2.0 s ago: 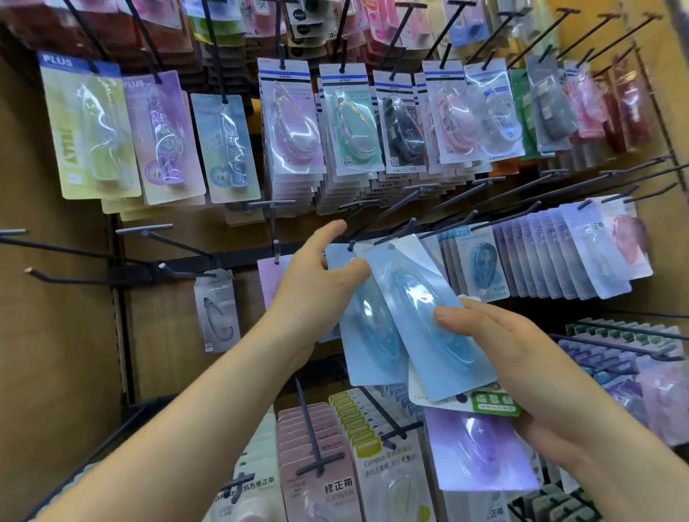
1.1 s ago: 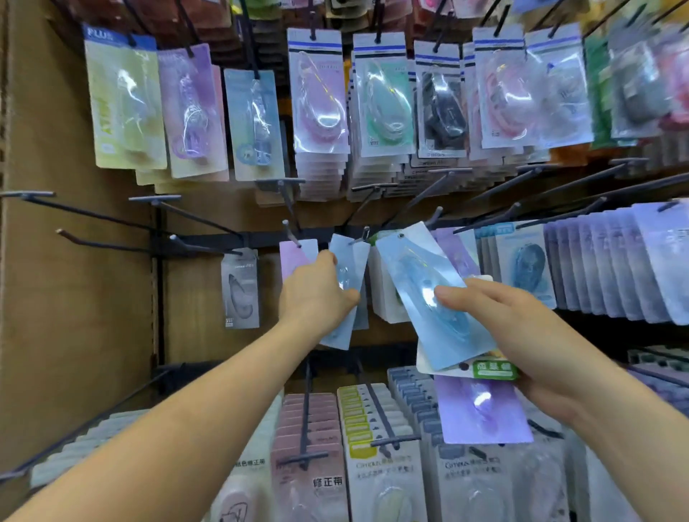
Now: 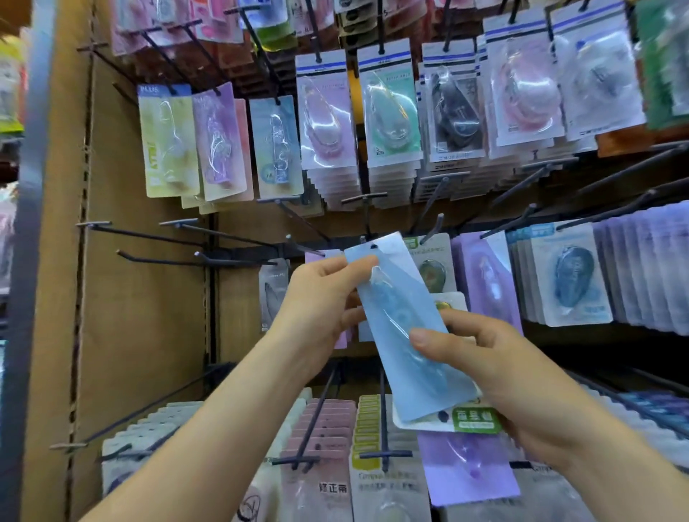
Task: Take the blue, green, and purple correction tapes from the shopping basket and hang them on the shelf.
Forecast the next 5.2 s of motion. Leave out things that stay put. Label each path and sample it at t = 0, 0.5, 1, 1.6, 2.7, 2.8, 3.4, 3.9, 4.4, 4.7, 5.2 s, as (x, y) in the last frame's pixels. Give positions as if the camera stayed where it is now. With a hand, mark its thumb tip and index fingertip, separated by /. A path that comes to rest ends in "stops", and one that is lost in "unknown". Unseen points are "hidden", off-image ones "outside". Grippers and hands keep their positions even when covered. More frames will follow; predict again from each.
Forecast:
light blue correction tape pack: (407, 326) (388, 319) (379, 315) (374, 299) (375, 264) stops
green Campus correction tape pack: (448, 411) (421, 416) (407, 358) (479, 323) (446, 303) (449, 303) (431, 329) (424, 261) (444, 278) (455, 272) (435, 280)
purple correction tape pack: (466, 457) (450, 467) (438, 448) (497, 412) (494, 392) (508, 378) (515, 369) (508, 389) (515, 355) (531, 350) (508, 341)
left hand: (372, 257)/(383, 266) (361, 245)/(368, 254) (382, 306)/(377, 271) (385, 303)/(364, 263) (444, 294)/(435, 308) (445, 291)/(439, 294) (410, 304)/(420, 243) (416, 282)/(372, 274) (439, 289)/(422, 245) (426, 253)/(430, 241) (437, 289)/(426, 239)
right hand: (401, 343)/(390, 330) (395, 324)/(366, 334) (356, 325)/(354, 343) (455, 326)/(461, 267) (440, 349)/(458, 255) (452, 339)/(495, 231) (466, 327)/(455, 304) (469, 313)/(445, 303) (465, 269)/(449, 279) (475, 259)/(460, 273) (477, 276)/(479, 301)

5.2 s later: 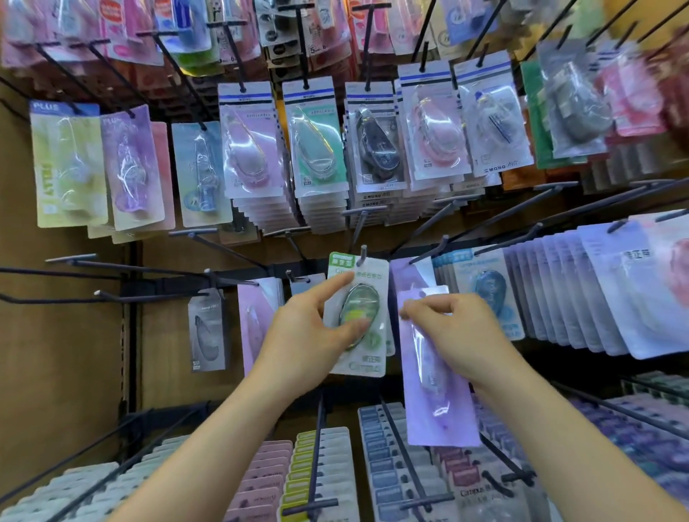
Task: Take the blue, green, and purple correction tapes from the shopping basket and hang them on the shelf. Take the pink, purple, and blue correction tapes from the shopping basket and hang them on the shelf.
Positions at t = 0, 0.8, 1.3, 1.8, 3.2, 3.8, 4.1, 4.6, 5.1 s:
green Campus correction tape pack: (357, 313) (383, 305) (383, 305) (383, 305) (383, 305) hidden hidden hidden hidden
purple correction tape pack: (435, 366) (454, 346) (458, 314) (458, 317) (441, 317) hidden hidden hidden hidden
left hand: (366, 318)/(355, 269) (418, 291)/(417, 290) (444, 228)/(451, 231) (439, 219)/(454, 238) (381, 334)/(401, 327) unknown
right hand: (403, 303)/(407, 328) (455, 353)/(447, 304) (460, 332)/(463, 285) (465, 321)/(461, 282) (478, 356)/(467, 355) unknown

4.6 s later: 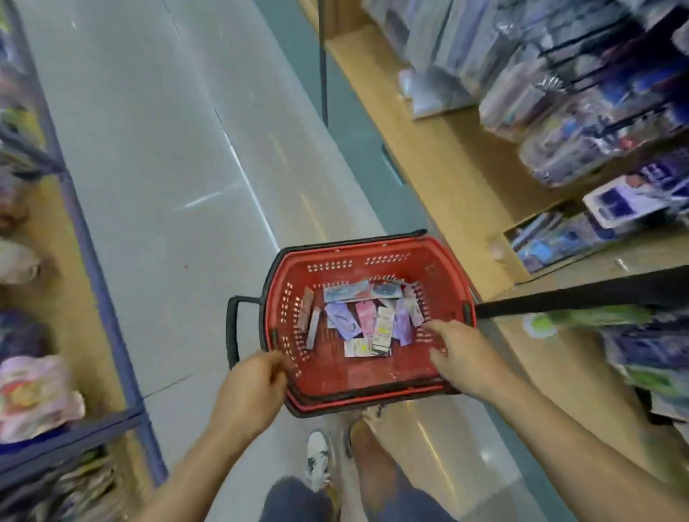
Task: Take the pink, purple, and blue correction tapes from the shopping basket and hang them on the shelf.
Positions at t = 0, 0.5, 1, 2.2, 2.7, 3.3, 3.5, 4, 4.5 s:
pink correction tape blister pack: hidden hidden hidden hidden (447, 313) outside outside hidden hidden
pink correction tape box: (366, 316) (366, 316) (385, 321) (371, 300) (421, 306) outside outside hidden hidden
blue Campus correction tape pack: hidden (383, 325) (390, 348) (387, 311) (461, 321) outside outside hidden hidden
purple correction tape pack: hidden hidden hidden (414, 301) (473, 284) outside outside hidden hidden
left hand: (277, 373)/(294, 368) (375, 328)/(367, 319) (393, 330)/(376, 324) (395, 315)/(395, 304) (433, 342)/(434, 300) outside outside unknown
right hand: (428, 348)/(420, 330) (400, 317)/(407, 297) (396, 324)/(403, 297) (417, 295)/(413, 289) (417, 309)/(430, 292) outside outside unknown

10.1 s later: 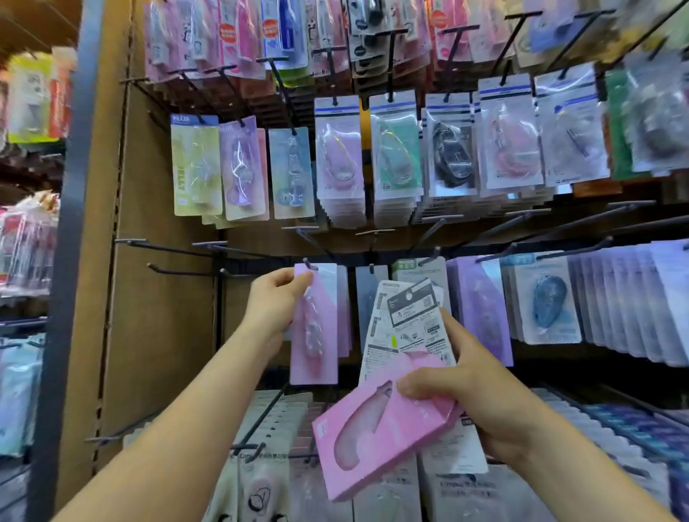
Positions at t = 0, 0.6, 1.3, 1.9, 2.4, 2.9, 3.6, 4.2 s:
pink correction tape blister pack: (314, 324) (323, 312) stops
pink correction tape box: (382, 424) (368, 390) (374, 391) (399, 335) (417, 293) (470, 302) (567, 319) (635, 355)
blue Campus correction tape pack: (425, 339) (415, 330) (453, 333) (421, 325) (393, 318) (425, 351) (660, 395) (684, 293)
purple correction tape pack: (380, 334) (375, 322) (418, 300) (404, 351) (391, 398) (395, 417) (570, 440) (653, 415)
left hand: (310, 272)/(315, 278) (310, 273)/(306, 273) (374, 373)/(377, 335) unknown
right hand: (404, 398)/(389, 320) (390, 369)/(383, 314) (438, 314)/(440, 285) unknown

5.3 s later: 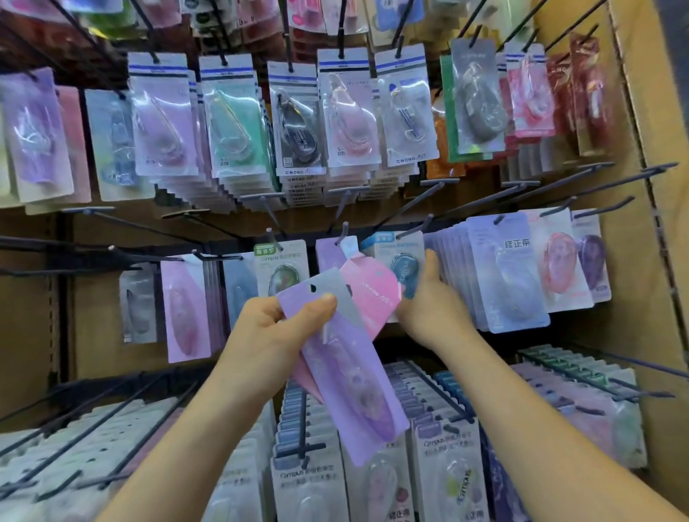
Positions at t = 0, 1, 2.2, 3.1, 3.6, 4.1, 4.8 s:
pink correction tape box: (357, 312) (355, 372) (279, 334) (221, 341) (52, 376) outside outside
purple correction tape pack: (344, 364) (445, 402) (345, 293) (335, 297) (335, 297) hidden hidden
left hand: (333, 295)/(345, 331) (337, 363)/(350, 334) (286, 325)/(301, 314) (211, 333)/(205, 280) (25, 307)/(28, 315) outside outside
right hand: (388, 288)/(421, 255) (433, 424)/(415, 335) (331, 300)/(346, 258) (215, 377)/(213, 335) (49, 407)/(64, 390) outside outside

